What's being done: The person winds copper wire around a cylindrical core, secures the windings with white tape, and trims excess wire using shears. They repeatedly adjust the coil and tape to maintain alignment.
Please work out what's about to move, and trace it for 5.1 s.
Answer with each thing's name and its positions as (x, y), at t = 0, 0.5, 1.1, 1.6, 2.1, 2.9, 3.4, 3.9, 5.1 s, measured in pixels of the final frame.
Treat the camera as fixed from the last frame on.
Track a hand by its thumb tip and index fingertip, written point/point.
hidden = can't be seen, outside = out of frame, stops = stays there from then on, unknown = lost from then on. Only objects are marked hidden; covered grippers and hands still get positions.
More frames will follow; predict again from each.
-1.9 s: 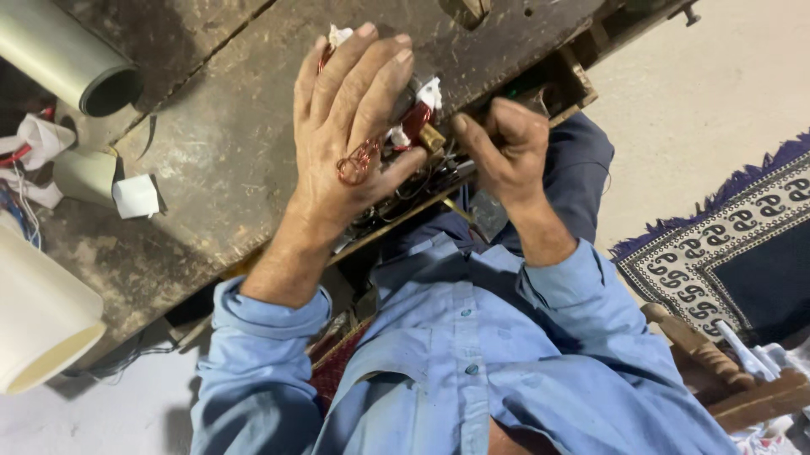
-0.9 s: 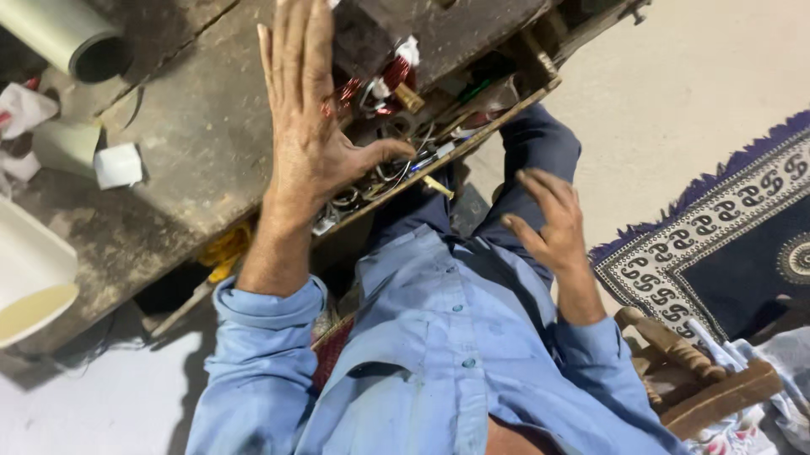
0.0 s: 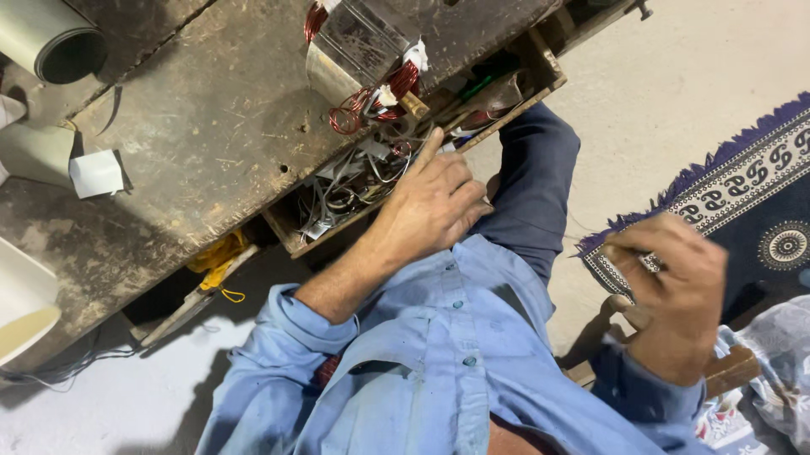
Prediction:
metal stator core with copper windings: (364, 53) (364, 53) (364, 53) (367, 54) (370, 50) (376, 44) (380, 45) (365, 35) (357, 53)
thin copper wire strand: (576, 235) (426, 149) (431, 141) (455, 132) (433, 134) hidden hidden hidden hidden
left hand: (483, 212)/(478, 191) (406, 181)/(424, 200) (374, 154)/(388, 147) (308, 69)/outside (337, 41)/(360, 33) outside/(303, 15) outside/(271, 5) (309, 34)/outside (306, 47)/(307, 6)
right hand: (607, 243)/(613, 237) (448, 136)/(444, 132) (457, 163)/(460, 143) (462, 146)/(468, 134) (433, 143)/(447, 139) (420, 114)/(404, 96) (433, 89)/(408, 78) (431, 109)/(415, 83) (445, 118)/(455, 51)

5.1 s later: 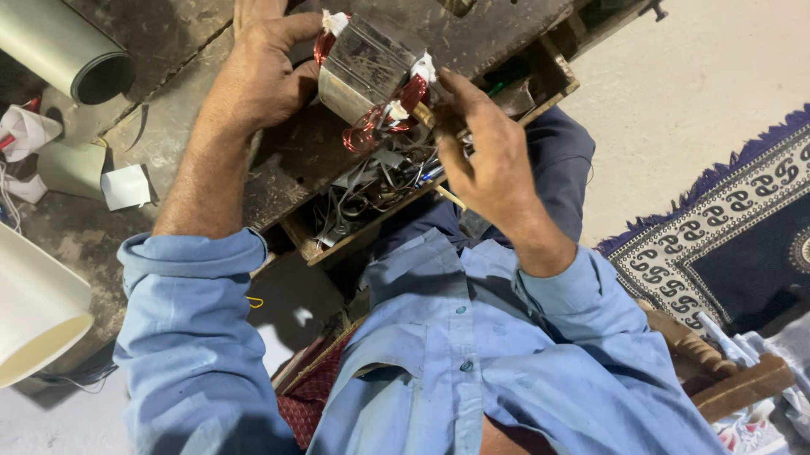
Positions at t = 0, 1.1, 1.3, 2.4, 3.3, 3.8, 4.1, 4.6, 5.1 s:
metal stator core with copper windings: (372, 75) (377, 73) (386, 68) (397, 55) (499, 116) (519, 140) (480, 116) (427, 75) (409, 75)
thin copper wire strand: hidden (470, 130) (545, 120) hidden (565, 202) (583, 224) (551, 193) hidden hidden
left hand: (328, 70)/(330, 36) (400, 123)/(397, 32) (399, 81)/(400, 11) (347, 113)/outside (310, 54)/(314, 21) (315, 55)/outside (323, 46)/(322, 36) (324, 48)/(316, 62) unknown
right hand: (445, 133)/(451, 79) (439, 112)/(454, 113) (450, 110)/(481, 132) (441, 201)/(525, 86) (452, 176)/(540, 81) (471, 173)/(551, 117) (443, 172)/(518, 86) (403, 136)/(458, 46) (484, 165)/(517, 115)

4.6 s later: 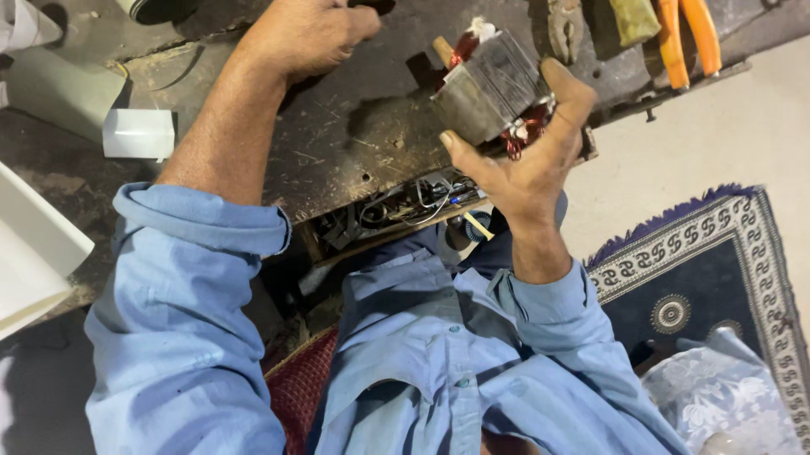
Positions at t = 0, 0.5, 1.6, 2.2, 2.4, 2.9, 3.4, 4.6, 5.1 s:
metal stator core with copper windings: (494, 88) (477, 83) stops
thin copper wire strand: hidden hidden (608, 268) (675, 159) (680, 142) (665, 133) (657, 145) (647, 180) (662, 161)
right hand: (450, 142)/(547, 71) (512, 191)/(552, 152) (716, 298)/(732, 291) (519, 170)/(516, 158) (517, 183)/(515, 165) (520, 200)/(527, 183) (545, 183)/(546, 174) (502, 174)/(512, 165) (492, 152)/(508, 132)

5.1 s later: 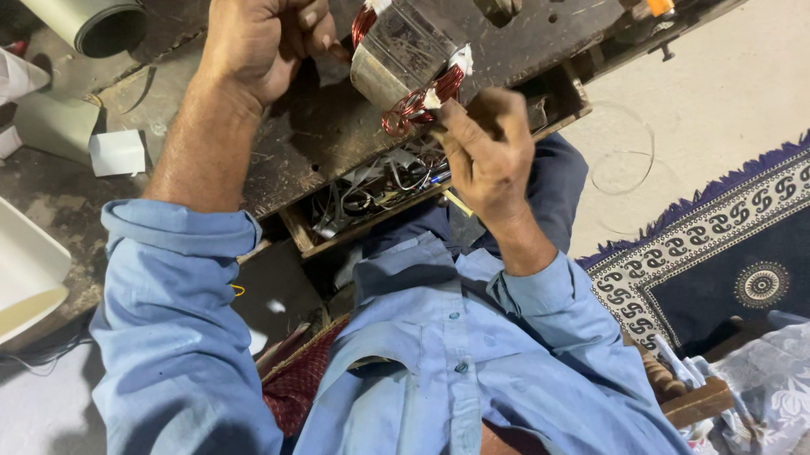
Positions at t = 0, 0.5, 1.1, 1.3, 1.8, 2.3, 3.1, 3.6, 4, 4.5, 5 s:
thin copper wire strand: (626, 114) (639, 73) (670, 93) (659, 99) (612, 105) (631, 187) (629, 161) (485, 162) (545, 203) (625, 259) (460, 147)
right hand: (441, 128)/(444, 105) (450, 119)/(442, 102) (454, 130)/(467, 93) (505, 115)/(520, 99) (520, 151)/(538, 161) (438, 128)/(465, 82) (459, 122)/(470, 118) (493, 165)/(510, 189) (520, 234)/(531, 246) (513, 278)/(519, 272) (474, 140)/(479, 133)

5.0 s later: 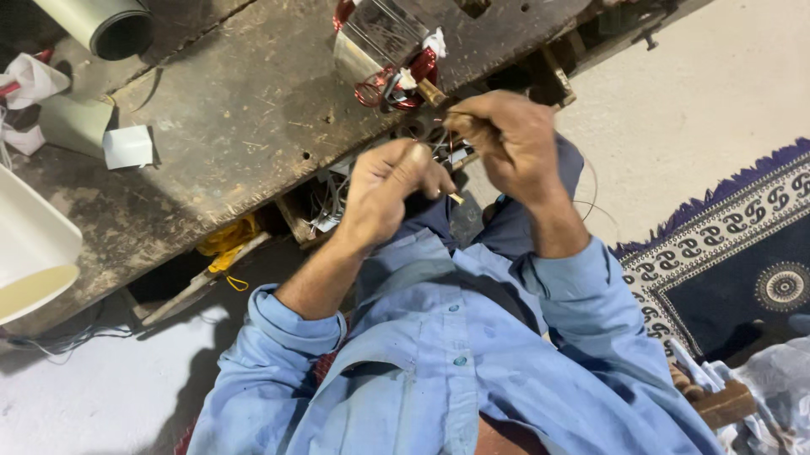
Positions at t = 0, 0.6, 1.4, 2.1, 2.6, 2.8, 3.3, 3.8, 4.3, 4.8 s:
thin copper wire strand: (445, 131) (433, 140) (421, 131) (566, 214) (575, 215) (556, 191) (504, 125) (446, 52) (471, 109) (486, 116)
left hand: (420, 154)/(427, 185) (381, 123)/(395, 131) (375, 21)/(373, 30) (318, 4)/(327, 15) (322, 4)/(311, 23) (318, 9)/(311, 35) (327, 52)/(328, 16) (332, 55)/outside (338, 57)/(338, 9) (325, 49)/(349, 27)
right hand: (459, 125)/(463, 117) (450, 151)/(457, 137) (432, 137)/(448, 134) (418, 112)/(433, 112) (420, 103)/(416, 93) (427, 106)/(414, 88) (421, 107)/(418, 86) (466, 72)/(459, 53) (486, 123)/(485, 117) (505, 132)/(498, 123)

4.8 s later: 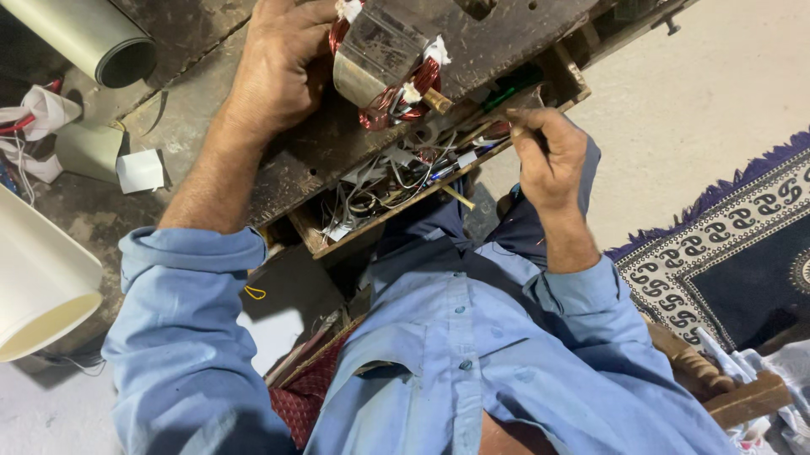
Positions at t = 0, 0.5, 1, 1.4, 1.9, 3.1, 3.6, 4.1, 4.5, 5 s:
thin copper wire strand: (500, 116) (496, 140) (486, 146) (504, 188) hidden (448, 133) (448, 149) (480, 108) (481, 79) (460, 100)
left hand: (329, 58)/(352, 34) (380, 151)/(334, 13) (426, 131)/(382, 35) (422, 141)/(379, 37) (477, 207)/(488, 172) (394, 133)/(417, 170) (379, 131)/(396, 169) (374, 94)/(305, 16) (386, 104)/(323, 24) (357, 73)/(376, 9)
right hand: (520, 132)/(512, 123) (509, 145)/(506, 135) (496, 154)/(519, 181) (540, 237)/(563, 260) (535, 266)/(545, 266) (466, 138)/(462, 123) (466, 168)/(471, 151) (488, 148)/(497, 140) (487, 131)/(498, 126) (451, 135)/(468, 135)

